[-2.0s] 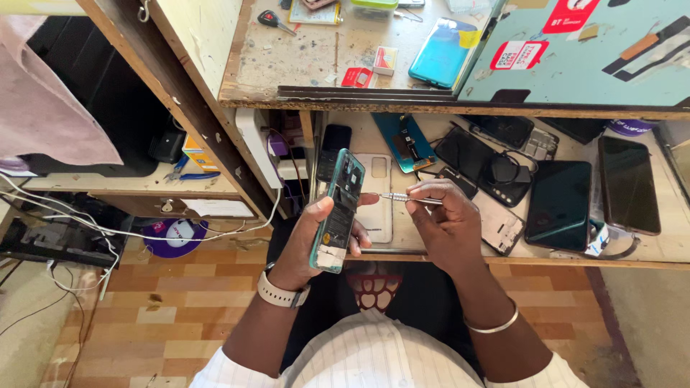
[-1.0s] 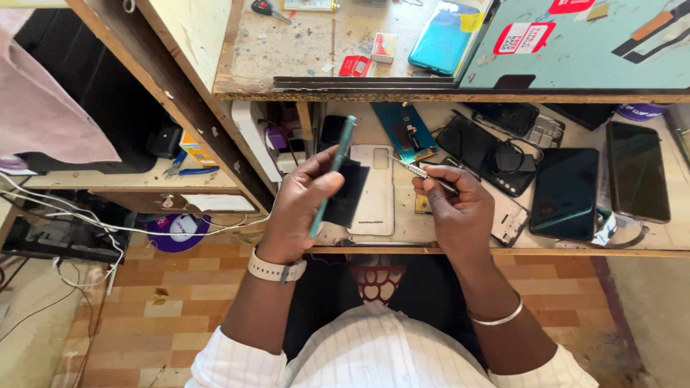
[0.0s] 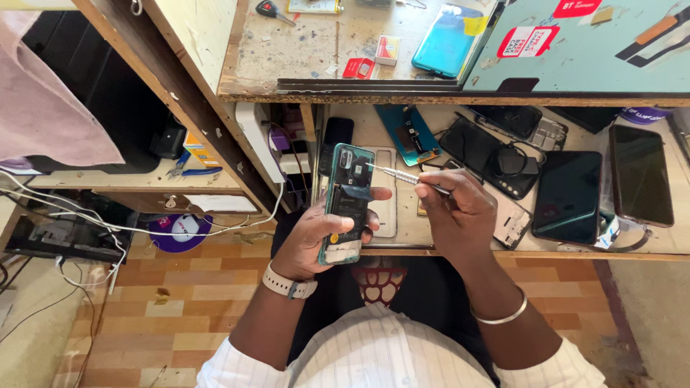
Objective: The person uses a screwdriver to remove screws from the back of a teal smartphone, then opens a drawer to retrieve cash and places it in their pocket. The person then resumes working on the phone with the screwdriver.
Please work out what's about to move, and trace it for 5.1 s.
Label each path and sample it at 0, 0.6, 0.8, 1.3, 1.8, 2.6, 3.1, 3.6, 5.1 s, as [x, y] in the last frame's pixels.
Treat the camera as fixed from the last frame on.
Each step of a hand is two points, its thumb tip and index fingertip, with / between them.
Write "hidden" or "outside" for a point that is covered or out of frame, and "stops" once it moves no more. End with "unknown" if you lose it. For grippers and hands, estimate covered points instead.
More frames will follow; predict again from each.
silver precision screwdriver: [413, 179] [405, 166] [402, 165] [400, 162] [404, 164] [417, 188] [406, 176] [416, 183] [406, 177]
left hand: [347, 221]/[369, 180] [322, 182]/[373, 182] stops
right hand: [419, 186]/[422, 178] [409, 171]/[414, 162] [409, 174]/[406, 166] [398, 161]/[409, 139] [393, 178]/[409, 139] [420, 193]/[421, 185] [403, 180]/[407, 173] [419, 187]/[421, 180] [406, 180]/[403, 168]

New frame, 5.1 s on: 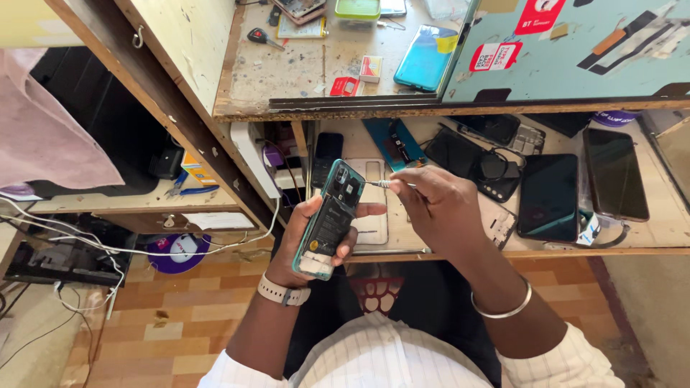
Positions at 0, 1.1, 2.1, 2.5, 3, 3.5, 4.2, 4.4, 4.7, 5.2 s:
silver precision screwdriver: [396, 185] [381, 205] [379, 205] [383, 204] [392, 204] [393, 208] [372, 200] stops
left hand: [314, 192]/[364, 190] [314, 195]/[364, 190] [314, 190]/[363, 192] [315, 196]/[359, 190] [316, 195]/[367, 189] [311, 194]/[366, 190] [319, 196]/[372, 207] [324, 201]/[372, 208] [323, 197]/[373, 206] [322, 195]/[362, 208]
right hand: [395, 189]/[392, 177] [387, 211]/[385, 201] [381, 209]/[372, 180] [382, 223]/[389, 185] [400, 208]/[394, 202] [394, 211]/[398, 201] [372, 205]/[376, 194] [368, 220]/[378, 183] [361, 219]/[372, 181] [380, 208]/[379, 184]

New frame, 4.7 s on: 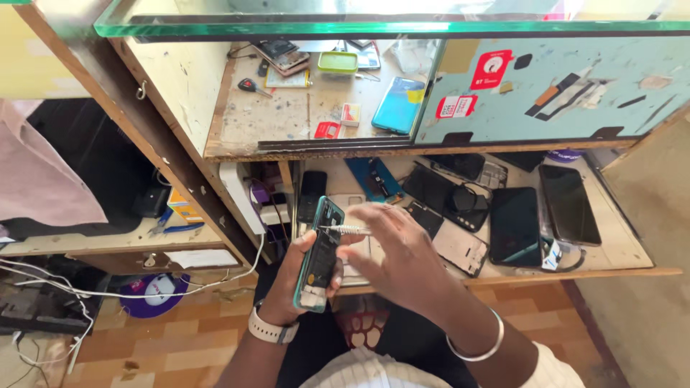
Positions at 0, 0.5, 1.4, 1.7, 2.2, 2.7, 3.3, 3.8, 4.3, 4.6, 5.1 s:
silver precision screwdriver: [354, 230] [358, 228] [385, 227] [377, 235] [375, 211] [370, 209] [366, 205] [372, 204] [373, 203] [385, 211] [385, 225]
left hand: [308, 231]/[357, 239] [307, 229]/[346, 241] [309, 228]/[365, 236] [305, 230]/[353, 223] stops
right hand: [346, 251]/[355, 214] [364, 240]/[362, 217] [394, 236]/[388, 234] [384, 241]/[380, 236] [375, 216]/[377, 206] [370, 212]/[371, 203] [369, 200]/[368, 181] [363, 216]/[372, 181] [373, 215]/[378, 188] [390, 217]/[387, 212] [384, 225]/[388, 219]

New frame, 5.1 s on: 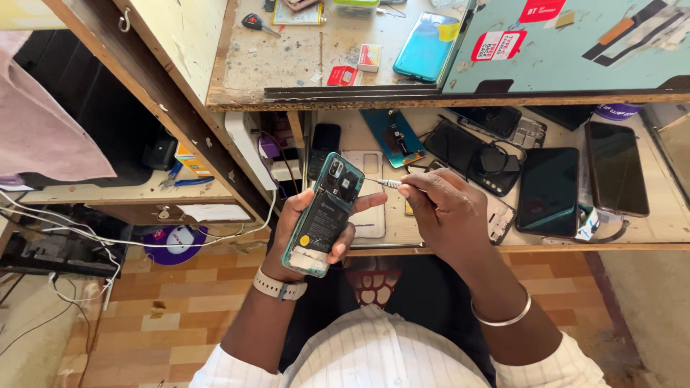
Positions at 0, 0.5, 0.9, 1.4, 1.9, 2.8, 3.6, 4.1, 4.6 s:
teal smartphone with back cover removed: [323, 214] [324, 213] [324, 213] [320, 214] [319, 212] [320, 211] [321, 212] [345, 202] [344, 203]
silver precision screwdriver: [401, 185] [393, 180] [392, 178] [390, 182] [389, 178] [390, 176] [404, 182] [399, 172] [422, 155]
left hand: [307, 183]/[363, 181] [311, 184]/[364, 185] [307, 181]/[360, 181] [303, 182]/[358, 181] [303, 180]/[355, 184] [304, 180]/[354, 181] [303, 183]/[354, 180] [351, 230]/[338, 155] [352, 222]/[346, 158]
right hand: [400, 186]/[406, 180] [390, 178]/[398, 169] [387, 176]/[390, 170] [385, 183]/[390, 175] [387, 192]/[392, 166] [394, 182]/[393, 163] [404, 183]/[408, 176] [395, 176]/[398, 169] [416, 156]/[425, 147]

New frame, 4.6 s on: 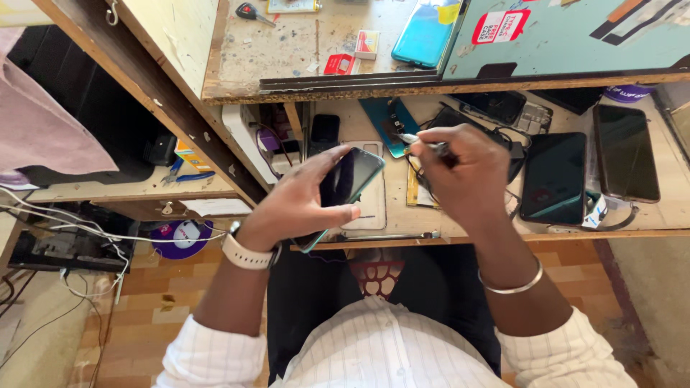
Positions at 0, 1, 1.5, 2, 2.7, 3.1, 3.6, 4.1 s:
teal smartphone with back cover removed: [344, 195] [325, 206] [325, 206] [323, 204] [313, 176] stops
silver precision screwdriver: [423, 144] [422, 182] [421, 183] [420, 185] [426, 183] [406, 208] [396, 204] [390, 199]
left hand: [352, 214]/[346, 149] [299, 196]/[352, 178] [298, 198]/[350, 178] [298, 190]/[346, 176] [314, 177]/[328, 159] [326, 180]/[331, 164] [330, 181]/[332, 163] [339, 187]/[340, 165]
right hand: [417, 146]/[426, 137] [430, 178]/[428, 175] [430, 179]/[426, 178] [429, 178]/[426, 179] [436, 194]/[439, 183] [412, 218]/[412, 205] [403, 212]/[402, 202] [389, 207]/[391, 196]

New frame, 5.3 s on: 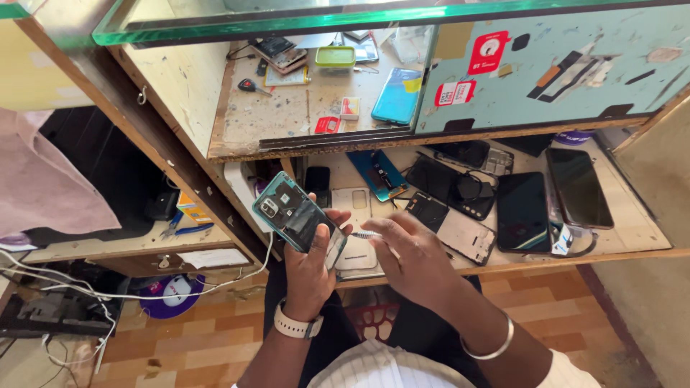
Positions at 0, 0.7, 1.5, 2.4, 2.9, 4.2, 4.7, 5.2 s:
silver precision screwdriver: [373, 237] [386, 228] [386, 251] [375, 249] [377, 245] [381, 247] [380, 247] [369, 247]
left hand: [322, 228]/[313, 195] [322, 225]/[312, 194] [306, 221]/[326, 197] [314, 227]/[323, 198] [308, 221]/[319, 196] [300, 220]/[322, 196] [300, 221]/[322, 196] [305, 224]/[321, 196]
right hand: [372, 239]/[364, 223] [391, 232]/[387, 230] [388, 254]/[390, 245] [378, 255]/[382, 249] [367, 258]/[373, 226] [381, 252]/[384, 242] [380, 251]/[381, 243] [381, 259]/[362, 248]

